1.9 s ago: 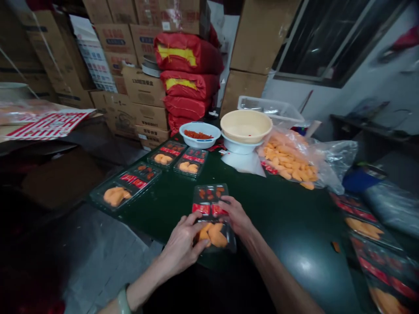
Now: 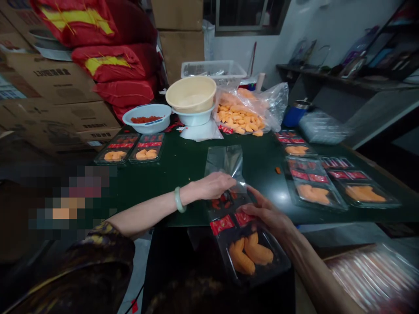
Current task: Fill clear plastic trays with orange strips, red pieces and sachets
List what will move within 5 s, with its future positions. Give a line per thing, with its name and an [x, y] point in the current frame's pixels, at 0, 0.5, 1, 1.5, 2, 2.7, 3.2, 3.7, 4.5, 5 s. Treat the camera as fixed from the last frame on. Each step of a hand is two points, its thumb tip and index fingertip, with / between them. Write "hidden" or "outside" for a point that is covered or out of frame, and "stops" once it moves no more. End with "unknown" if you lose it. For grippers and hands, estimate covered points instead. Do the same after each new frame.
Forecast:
filled clear plastic tray: [244, 234] [240, 245] [235, 236] [230, 211] [223, 189] [215, 171] [255, 155] [256, 158] stops
filled clear plastic tray: [148, 147] [148, 147] [148, 147] [148, 147] [148, 147] [148, 147] [148, 147] [160, 149] [234, 183] [222, 181]
clear plastic bag: [225, 166] [231, 172] [224, 169] [220, 168] [217, 167] [215, 166] [255, 153] [257, 158] stops
left hand: [223, 187]/[229, 191] [216, 185]/[211, 193] [210, 188]/[212, 190] [212, 200]/[216, 189] [201, 195]/[212, 189] [208, 208]/[213, 205] [202, 168]/[202, 166] [159, 153]/[157, 150] [204, 137]/[204, 140] [207, 132]/[204, 135]
right hand: [243, 208]/[246, 189] [250, 217]/[250, 198] [245, 211]/[248, 196] [238, 191]/[245, 187] [229, 215]/[227, 204] [219, 191]/[217, 193] [248, 171]/[249, 169] [164, 144]/[166, 145] [245, 170]/[247, 174] [227, 165]/[229, 168]

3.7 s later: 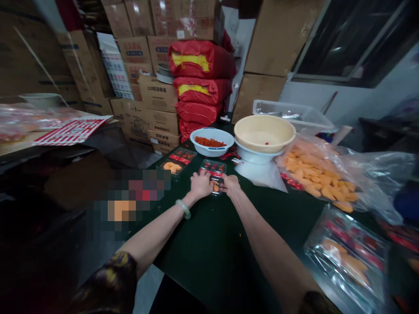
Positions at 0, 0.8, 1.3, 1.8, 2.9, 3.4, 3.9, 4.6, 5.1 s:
filled clear plastic tray: [213, 177] [327, 299] [299, 278] outside outside outside [260, 295] [227, 207] [220, 213]
clear plastic bag: hidden hidden [263, 177] [270, 210] [279, 236] [269, 230] [251, 218] [226, 203] [220, 209]
left hand: [212, 182]/[210, 176] [264, 181]/[263, 185] [270, 178]/[264, 179] [277, 233]/[267, 235] [270, 267]/[260, 269] [258, 284]/[262, 287] [235, 256]/[235, 264] [211, 252]/[212, 261] [206, 224]/[203, 228]
right hand: [221, 174]/[222, 176] [359, 291]/[350, 290] [313, 253]/[309, 254] [306, 283]/[298, 261] outside/[319, 306] outside/[318, 295] outside [224, 230]/[230, 228] [216, 248]/[226, 254]

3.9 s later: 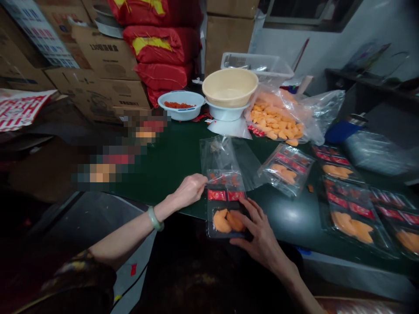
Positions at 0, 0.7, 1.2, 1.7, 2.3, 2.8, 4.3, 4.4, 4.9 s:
filled clear plastic tray: [226, 205] [199, 157] [194, 162] [237, 163] [286, 165] stops
filled clear plastic tray: [149, 130] [149, 130] [149, 130] [149, 130] [149, 130] [149, 130] [184, 147] [188, 150] [215, 186]
clear plastic bag: [221, 162] [199, 156] [194, 161] [237, 163] [286, 166] stops
clear plastic bag: [247, 164] [247, 164] [247, 164] [247, 164] [247, 164] [228, 157] [108, 174] [104, 175] [168, 153]
left hand: [204, 184]/[206, 190] [185, 185]/[187, 191] [179, 168]/[178, 173] unknown
right hand: [232, 236]/[231, 212] [196, 172]/[202, 170] [188, 181]/[198, 184] [183, 224]/[189, 226] [288, 206]/[283, 206] [245, 143]/[242, 142] [169, 160]/[165, 159] [173, 165]/[168, 163] [223, 179]/[222, 172]

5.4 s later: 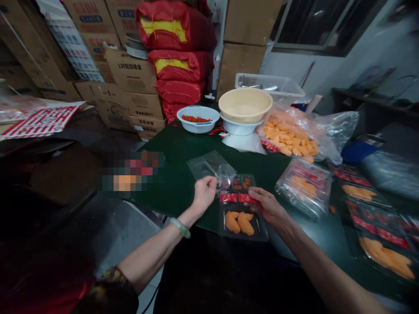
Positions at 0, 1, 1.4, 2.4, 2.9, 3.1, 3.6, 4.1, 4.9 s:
filled clear plastic tray: [239, 208] [264, 260] [269, 263] [256, 248] [236, 221] [235, 209] [221, 173] [223, 172] [311, 179]
clear plastic bag: [211, 169] [235, 175] [238, 176] [245, 179] [231, 177] [231, 179] [221, 171] [224, 171] [311, 179]
left hand: [214, 179]/[217, 184] [248, 199]/[247, 203] unknown
right hand: [249, 193]/[252, 191] [264, 225]/[261, 203] [270, 228]/[263, 200] [268, 220]/[264, 204] [248, 213]/[253, 194] [247, 241]/[243, 225] [214, 190]/[217, 187] [215, 190]/[219, 194] [333, 210]/[322, 199]

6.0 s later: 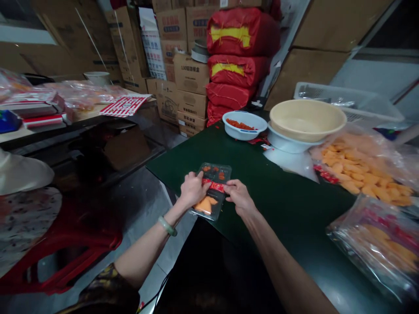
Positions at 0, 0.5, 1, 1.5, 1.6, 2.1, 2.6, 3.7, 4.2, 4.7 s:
filled clear plastic tray: [211, 191] [229, 201] [290, 248] [290, 242] [291, 243] [291, 286] outside [298, 308] [288, 272] [267, 242]
clear plastic bag: hidden hidden hidden hidden [298, 164] [299, 203] [288, 202] [300, 214] [284, 210] [264, 196]
left hand: [210, 183]/[203, 175] [227, 191]/[219, 182] [300, 175]/[299, 172] [307, 164]/[296, 164] [310, 165]/[295, 168] [289, 223]/[276, 214] [293, 233]/[286, 233] [274, 223]/[263, 225] [267, 234]/[260, 240] unknown
right hand: [222, 186]/[227, 184] [242, 193]/[249, 194] [328, 250]/[323, 253] [329, 245]/[321, 248] [331, 244]/[323, 247] [319, 267]/[314, 265] outside/[324, 294] [341, 302]/[322, 265] [322, 270]/[317, 253] [280, 291]/[281, 265]

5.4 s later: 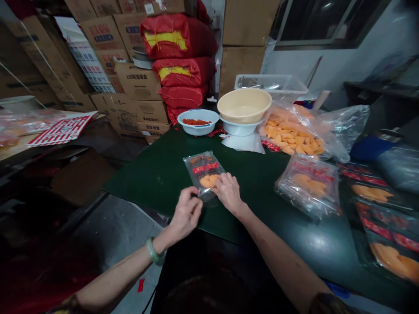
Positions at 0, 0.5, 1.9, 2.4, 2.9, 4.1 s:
filled clear plastic tray: [206, 173] [221, 167] [314, 180] stops
filled clear plastic tray: [390, 242] [390, 242] hidden hidden [272, 236] [254, 254]
clear plastic bag: [205, 173] [221, 169] [314, 181] stops
clear plastic bag: hidden hidden hidden hidden [249, 151] [254, 182]
left hand: [199, 199]/[200, 203] [224, 178]/[221, 172] [334, 226]/[337, 229] [251, 146]/[250, 143] [252, 152]/[243, 155] [224, 193]/[221, 198]
right hand: [213, 186]/[217, 186] [244, 198]/[241, 202] unknown

